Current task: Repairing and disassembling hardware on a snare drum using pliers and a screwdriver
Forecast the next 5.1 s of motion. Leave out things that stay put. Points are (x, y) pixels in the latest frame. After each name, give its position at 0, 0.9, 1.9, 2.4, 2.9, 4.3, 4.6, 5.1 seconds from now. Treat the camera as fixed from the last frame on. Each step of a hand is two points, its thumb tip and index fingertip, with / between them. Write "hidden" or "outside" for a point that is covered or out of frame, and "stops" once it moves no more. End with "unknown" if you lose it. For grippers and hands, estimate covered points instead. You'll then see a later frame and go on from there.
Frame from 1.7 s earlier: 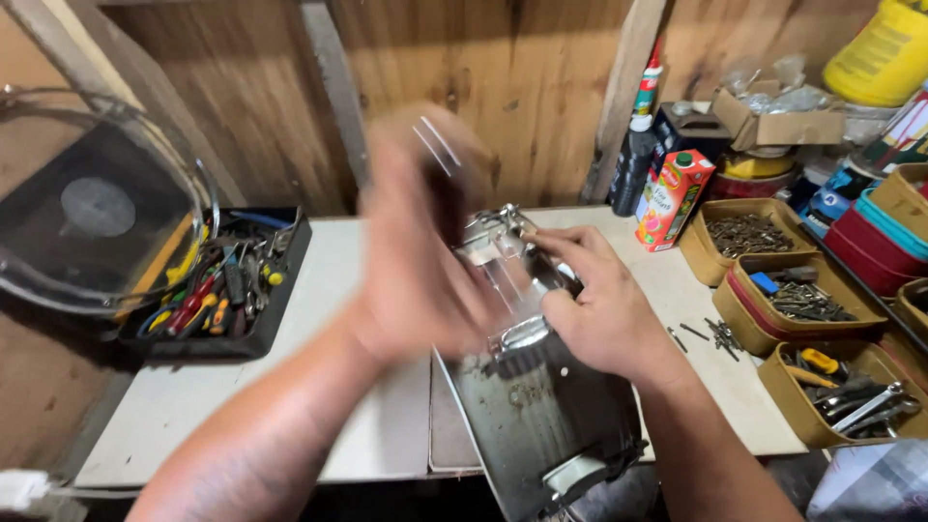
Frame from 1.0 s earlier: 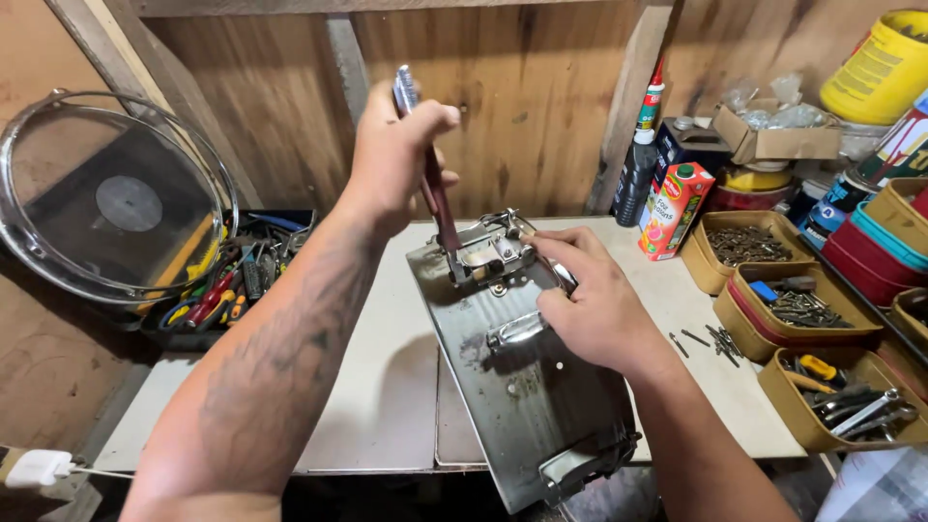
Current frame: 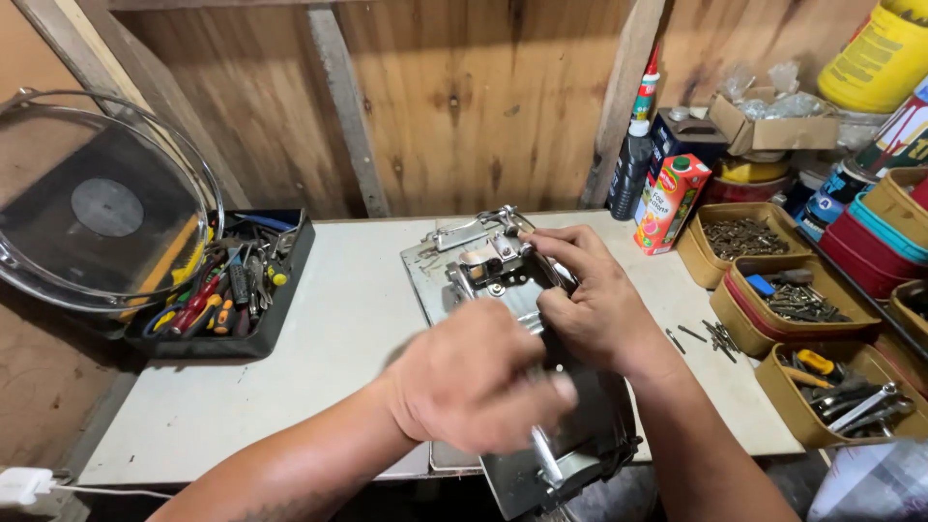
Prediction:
grey metal snare drum: (522, 355) (529, 361) (525, 357) (540, 355) (529, 341) (514, 337) (500, 346) (535, 334)
maroon-handled slip-joint pliers: (515, 377) (431, 179) (425, 185) (511, 371) (429, 282) (363, 392) (370, 392) (373, 367)
left hand: (559, 388)/(535, 394) (468, 192)/(434, 105) (427, 112)/(418, 125) (537, 376)/(491, 377) (477, 272)/(384, 228) (341, 404)/(328, 398) (352, 427)/(349, 391) (380, 381)/(376, 402)
right hand: (562, 294)/(523, 238) (557, 289)/(521, 236) (559, 298)/(534, 239) (564, 299)/(534, 240) (559, 265)/(546, 218) (565, 254)/(527, 220) (565, 279)/(506, 246) (594, 261)/(563, 216)

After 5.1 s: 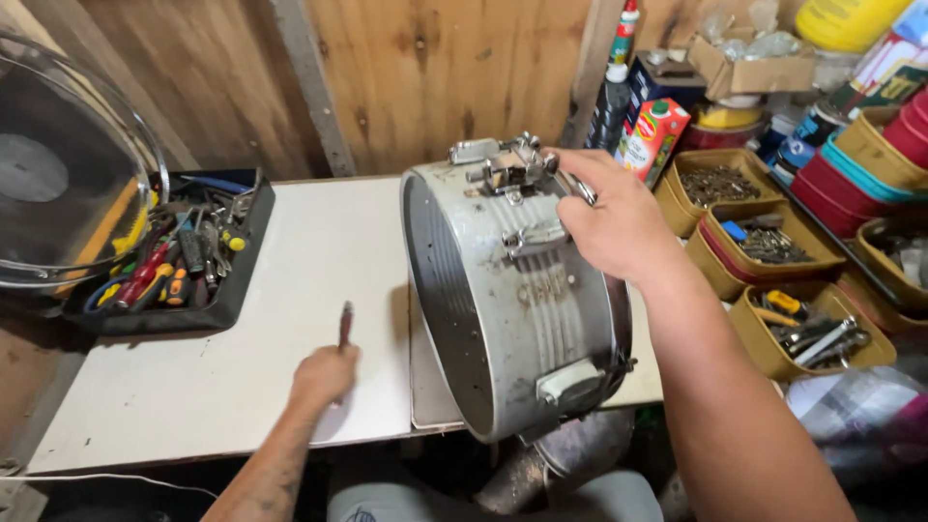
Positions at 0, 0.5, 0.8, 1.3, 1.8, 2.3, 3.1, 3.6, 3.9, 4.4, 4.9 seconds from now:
grey metal snare drum: (515, 287) (510, 290) (481, 303) (468, 294) (466, 295) (465, 297) (464, 298) (461, 297) (461, 296) (445, 298) (469, 288)
maroon-handled slip-joint pliers: (345, 334) (272, 298) (341, 270) (378, 262) (383, 255) (381, 254) (372, 254) (376, 254) (377, 254) (369, 241) (350, 231)
left hand: (353, 347)/(351, 369) (279, 333)/(291, 310) (262, 311)/(286, 274) (285, 294)/(328, 256) (281, 295)/(348, 250) (316, 277)/(345, 235) (332, 253)/(328, 249) (330, 252)/(328, 248) (328, 250)/(328, 240) (311, 232)/(336, 206) (333, 239)/(336, 213)
right hand: (576, 205)/(542, 159) (587, 209)/(536, 169) (556, 221)/(490, 196) (546, 218)/(490, 204) (548, 215)/(488, 201) (552, 218)/(487, 200) (557, 218)/(489, 203) (558, 219)/(490, 203) (558, 217)/(492, 203) (522, 221)/(468, 195) (519, 228)/(456, 193)

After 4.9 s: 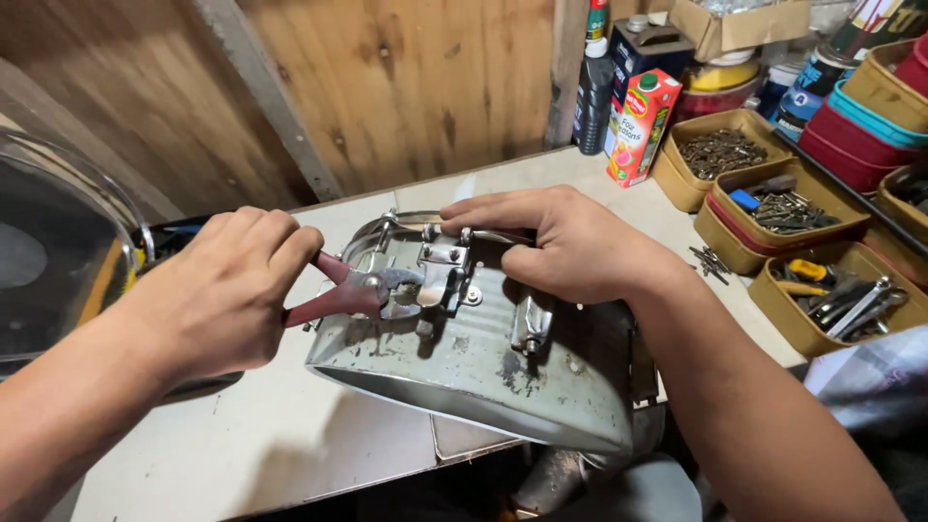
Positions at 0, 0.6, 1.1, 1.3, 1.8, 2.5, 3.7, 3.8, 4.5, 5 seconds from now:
grey metal snare drum: (478, 331) (490, 330) (458, 339) (462, 337) (454, 333) (476, 315) (481, 319) (476, 321) stops
maroon-handled slip-joint pliers: (341, 287) (353, 297) (423, 305) (429, 308) (433, 304) (477, 302) (460, 300) (455, 298) (442, 294) (438, 300)
left hand: (323, 299)/(322, 271) (290, 317)/(329, 278) (361, 318)/(344, 296) (374, 317)/(353, 291) (392, 307)/(351, 284) (489, 292)/(382, 278) (433, 292)/(383, 251) (410, 293)/(381, 250) (397, 330)/(403, 319) (399, 330)/(387, 288)
right hand: (523, 257)/(447, 228) (538, 237)/(463, 183) (506, 308)/(531, 298) (516, 301)/(540, 292) (512, 288)/(540, 300) (542, 293)/(582, 305) (544, 300)/(578, 308) (544, 299)/(577, 306) (538, 297)/(577, 307) (533, 297)/(575, 310)

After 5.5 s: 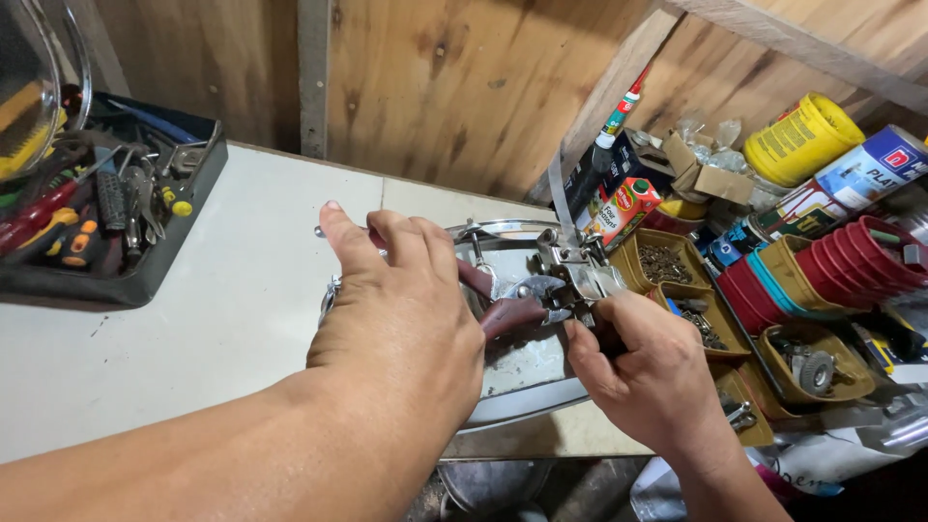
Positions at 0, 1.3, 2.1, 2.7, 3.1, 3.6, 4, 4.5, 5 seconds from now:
grey metal snare drum: (505, 331) (504, 331) (504, 335) (497, 334) (496, 333) (501, 334) (502, 342) (480, 370) (487, 376)
maroon-handled slip-joint pliers: (496, 304) (504, 302) (503, 306) (495, 301) (499, 296) (502, 301) (508, 295) (498, 299) (482, 292)
left hand: (458, 319)/(438, 268) (462, 305)/(441, 268) (508, 309)/(465, 264) (468, 296)/(433, 274) (479, 288)/(431, 266) (501, 293)/(436, 268) (470, 293)/(436, 259) (436, 335)/(437, 259) (472, 349)/(426, 252)
right hand: (580, 327)/(613, 349) (579, 324)/(609, 345) (580, 327)/(611, 351) (566, 322)/(602, 344) (570, 316)/(604, 336) (573, 307)/(607, 336) (578, 345)/(619, 357) (475, 351)/(465, 229) (453, 361)/(453, 239)

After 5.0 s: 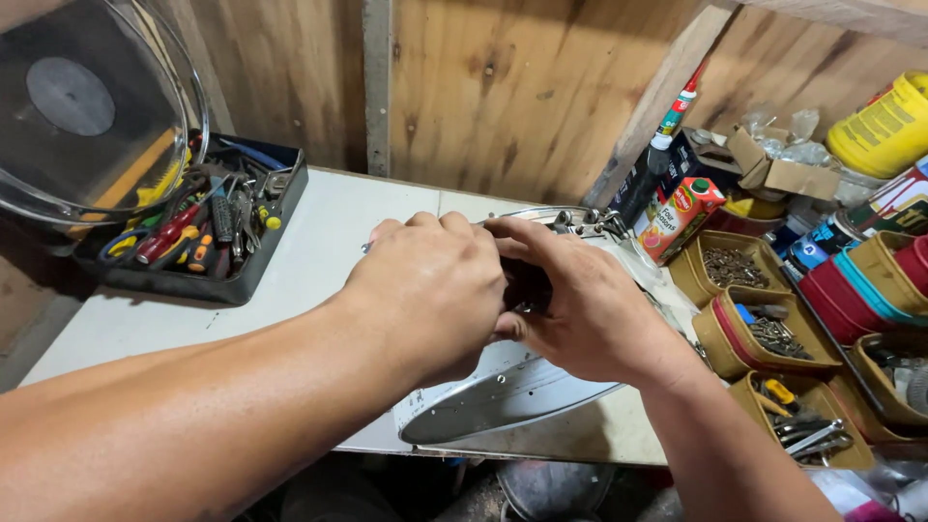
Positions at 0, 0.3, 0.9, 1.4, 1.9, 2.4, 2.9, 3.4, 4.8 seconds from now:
grey metal snare drum: (515, 348) (502, 349) (526, 328) (523, 322) (538, 318) (590, 332) (570, 322) (557, 318) hidden
maroon-handled slip-joint pliers: (519, 283) (493, 287) (378, 291) (371, 304) (372, 369) (459, 350) (490, 354) (357, 374) (357, 381)
left hand: (511, 335)/(469, 248) (448, 283)/(447, 265) (373, 336)/(380, 329) (379, 339)/(377, 313) (388, 418)/(375, 381) (475, 393)/(461, 385) (484, 402)/(477, 397) (363, 403)/(352, 393) (183, 206)/(171, 202)
right hand: (483, 331)/(486, 232) (487, 301)/(496, 239) (570, 268)/(585, 256) (624, 311)/(633, 293) (550, 309)/(526, 302) (586, 345)/(588, 320) (618, 346)/(583, 312) (604, 338)/(577, 300) unknown

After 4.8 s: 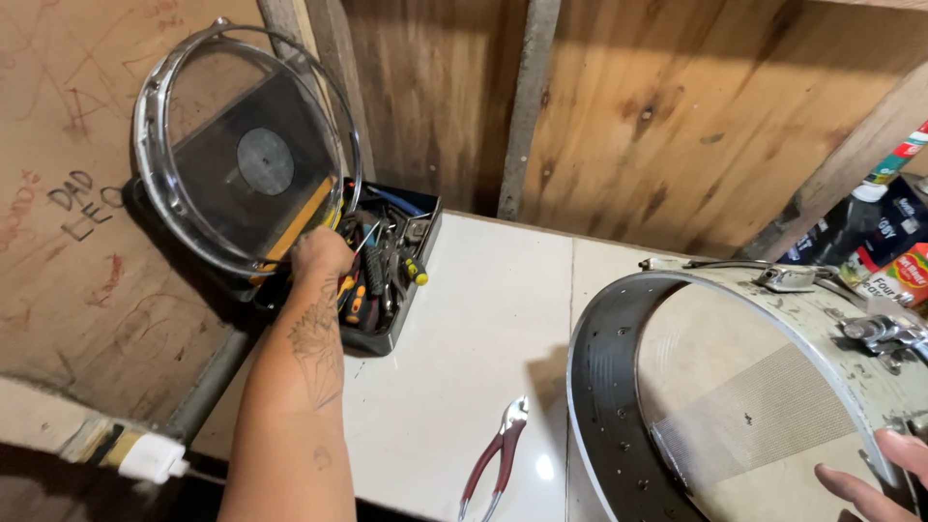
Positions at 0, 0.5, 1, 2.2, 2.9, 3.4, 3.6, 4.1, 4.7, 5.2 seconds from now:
grey metal snare drum: hidden hidden hidden outside (854, 495) (863, 493) (845, 484) (837, 481) (839, 480) (846, 480)
yellow and black needle-nose pliers: (342, 289) (331, 296) (328, 285) outside outside outside outside outside outside outside
red-handled screwdriver: hidden (346, 266) (333, 267) (377, 280) stops
left hand: (343, 254)/(331, 249) (362, 293)/(330, 274) (327, 293)/(304, 285) (824, 475)/(850, 449) (792, 376)/(783, 326) (808, 399)/(791, 339) (820, 411)/(795, 350) (824, 418)/(798, 356) stops

